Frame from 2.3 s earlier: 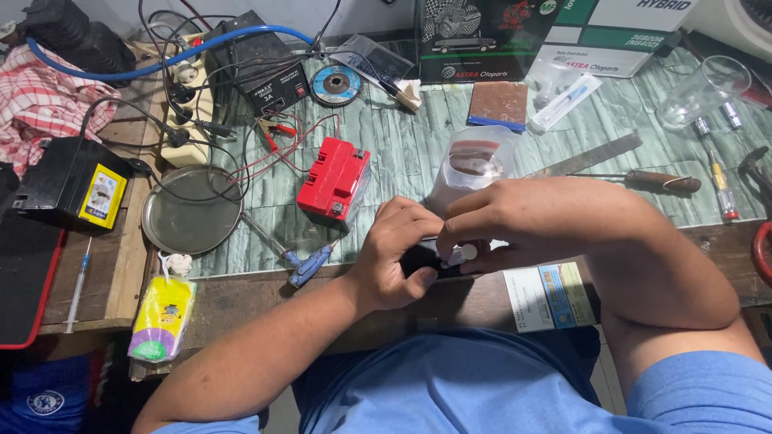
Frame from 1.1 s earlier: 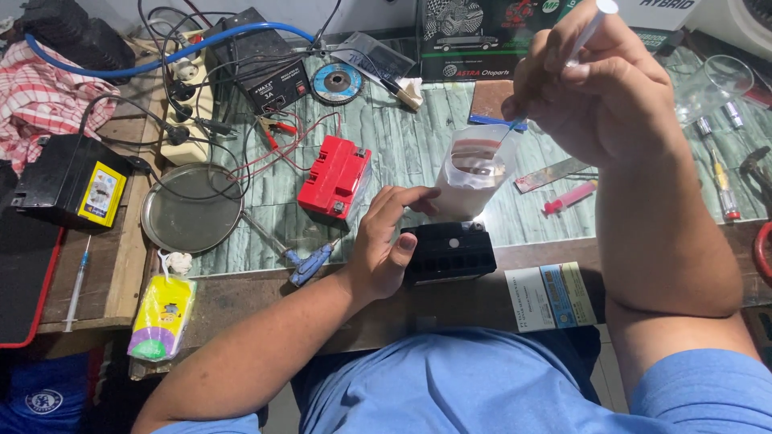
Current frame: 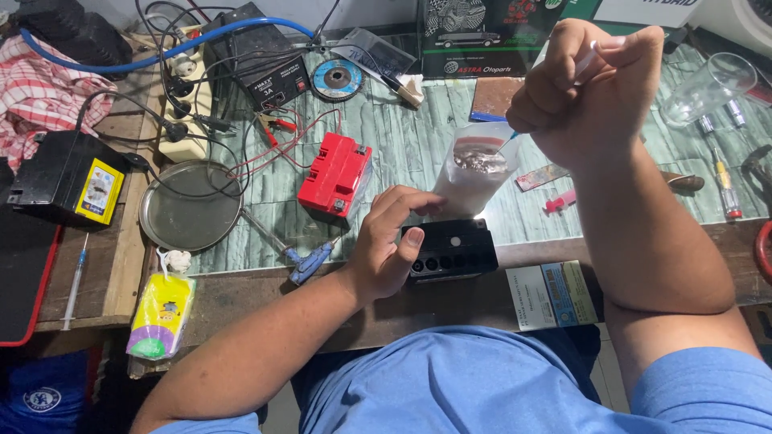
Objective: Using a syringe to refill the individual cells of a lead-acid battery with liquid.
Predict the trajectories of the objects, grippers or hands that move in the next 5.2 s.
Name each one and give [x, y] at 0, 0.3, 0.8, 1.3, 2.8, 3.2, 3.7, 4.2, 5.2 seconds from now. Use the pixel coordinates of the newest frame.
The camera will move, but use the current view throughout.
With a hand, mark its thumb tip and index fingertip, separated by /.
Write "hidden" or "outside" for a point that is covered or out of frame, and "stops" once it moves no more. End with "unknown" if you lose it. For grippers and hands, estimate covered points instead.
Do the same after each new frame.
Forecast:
clear syringe with blue needle hub: [557, 88] [557, 90] [559, 91] [602, 58] [446, 243] [445, 245] [465, 247] [457, 250] [458, 241]
left hand: [420, 230]/[441, 205] [420, 230]/[443, 204] [420, 229]/[441, 203] [421, 228]/[442, 202] [424, 227]/[442, 201] [433, 232]/[441, 200] [424, 224]/[444, 204] [430, 226]/[445, 222] [454, 252]/[450, 244]
right hand: [605, 46]/[569, 85] [594, 54]/[569, 78] [587, 59]/[569, 76] [613, 60]/[598, 56] [442, 267]/[451, 259] [448, 269]/[454, 256] [477, 253]/[475, 256] [479, 247]/[454, 253] [470, 246]/[453, 245]

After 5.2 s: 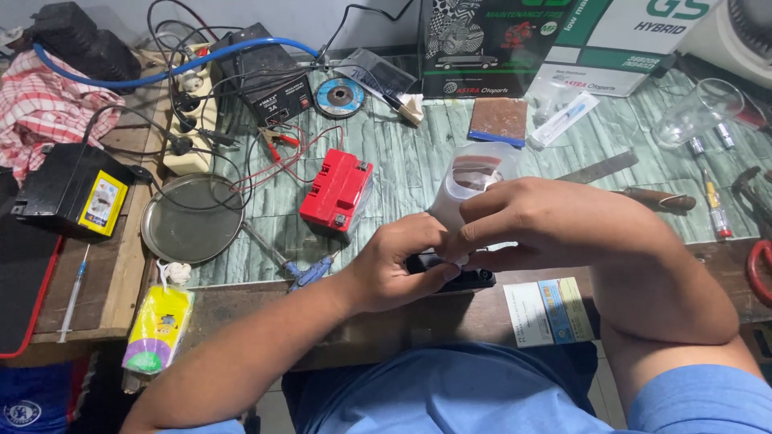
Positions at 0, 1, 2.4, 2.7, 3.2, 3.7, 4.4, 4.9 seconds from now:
left hand: [455, 269]/[451, 260] [466, 279]/[467, 266] stops
right hand: [471, 263]/[455, 261] [477, 269]/[457, 267] [476, 263]/[471, 255] [477, 263]/[470, 254] [478, 260]/[475, 253] [487, 254]/[473, 247] [489, 257]/[466, 244] [487, 257]/[480, 248]

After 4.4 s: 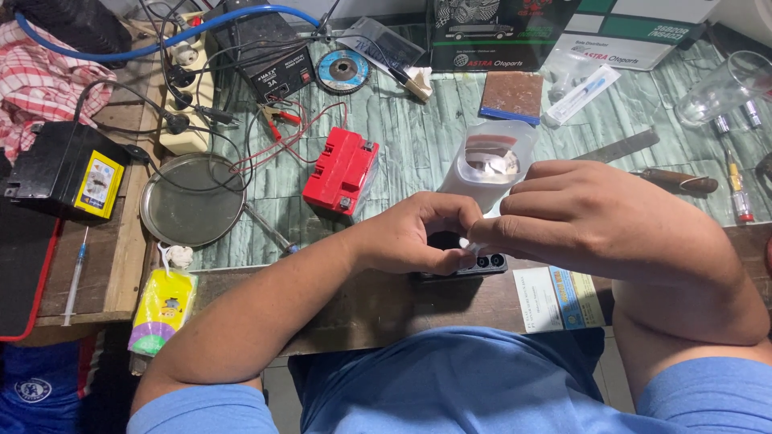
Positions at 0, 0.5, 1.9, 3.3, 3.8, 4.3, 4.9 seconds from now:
clear syringe with blue needle hub: [466, 242] [465, 242] [485, 246] [584, 126] [576, 123] [569, 119] [567, 135]
left hand: [475, 260]/[473, 247] [475, 259]/[474, 248] [463, 244]/[496, 219] [470, 242]/[439, 244] stops
right hand: [501, 245]/[476, 232] [499, 245]/[491, 236] [513, 256]/[492, 247] [614, 125]/[597, 129] [579, 132]/[591, 123] [580, 118]/[596, 115] [587, 142]/[579, 144]

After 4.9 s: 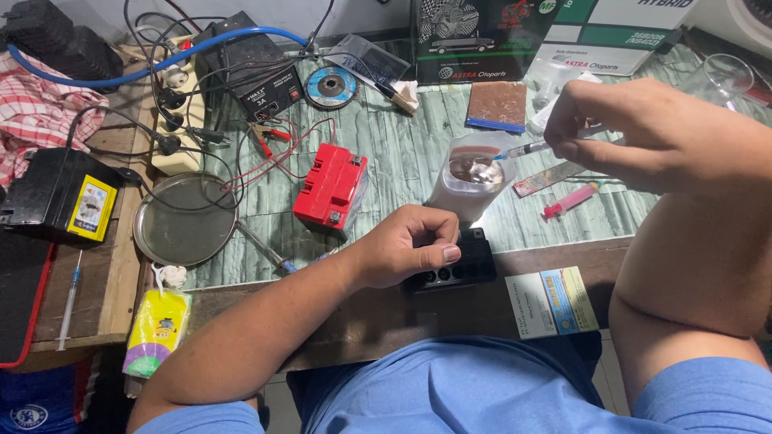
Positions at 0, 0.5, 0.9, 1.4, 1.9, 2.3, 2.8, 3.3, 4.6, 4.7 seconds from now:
clear syringe with blue needle hub: [546, 143] [543, 135] [547, 137] [546, 133] [554, 127] [543, 130] [532, 138] [532, 143] [560, 134] [559, 139]
right hand: [566, 149]/[560, 152] [587, 162]/[555, 141] [587, 157]/[564, 144] [559, 126]/[581, 122] [547, 90]/[603, 112] [524, 85]/[590, 117] [533, 74]/[565, 127] [547, 104]/[566, 132] [585, 138]/[578, 143] [585, 146]/[581, 144]

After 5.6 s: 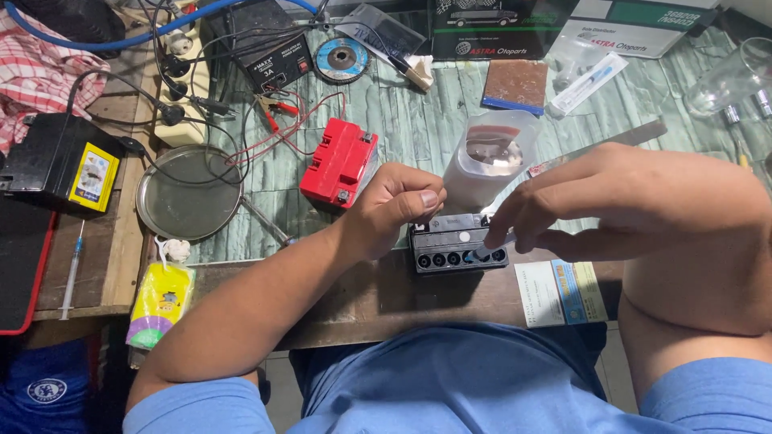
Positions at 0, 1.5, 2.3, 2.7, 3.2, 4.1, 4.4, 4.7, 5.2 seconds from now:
clear syringe with blue needle hub: [495, 244] [473, 247] [469, 237] [471, 236] [472, 236] [474, 234] [475, 234] [477, 234] [482, 234]
left hand: [433, 198]/[405, 216] [466, 251]/[468, 249] [476, 254]/[470, 243] [482, 251]/[465, 241] [481, 250]/[467, 242] [481, 248]/[471, 242] stops
right hand: [544, 249]/[519, 252] [480, 266]/[456, 252] [490, 247]/[469, 235] [496, 238]/[483, 231] [495, 241]/[477, 229] [506, 233]/[472, 226] [505, 232]/[481, 223] [510, 232]/[485, 220] [512, 235]/[485, 217]

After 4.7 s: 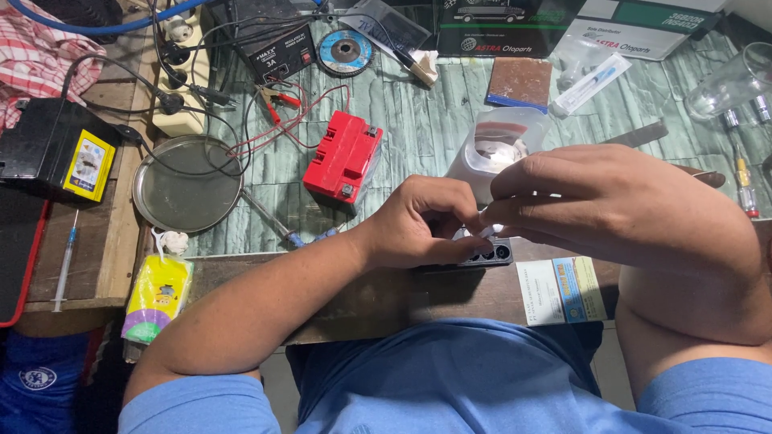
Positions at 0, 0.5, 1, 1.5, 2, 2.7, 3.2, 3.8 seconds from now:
clear syringe with blue needle hub: [485, 231] [489, 232] [493, 242] [494, 242] [669, 159] [598, 105] [582, 99] [574, 105]
left hand: [489, 245]/[479, 240] [490, 247]/[481, 237] [488, 261]/[441, 238] [481, 266]/[426, 224] [449, 203]/[429, 219] [451, 209]/[423, 223] [453, 210]/[423, 223] [450, 204]/[426, 225]
right hand: [519, 230]/[494, 218] [521, 233]/[493, 215] [503, 250]/[496, 242] [498, 250]/[477, 262] outside/[665, 167] [676, 66]/[601, 108] [646, 59]/[592, 91] [618, 75]/[589, 97]

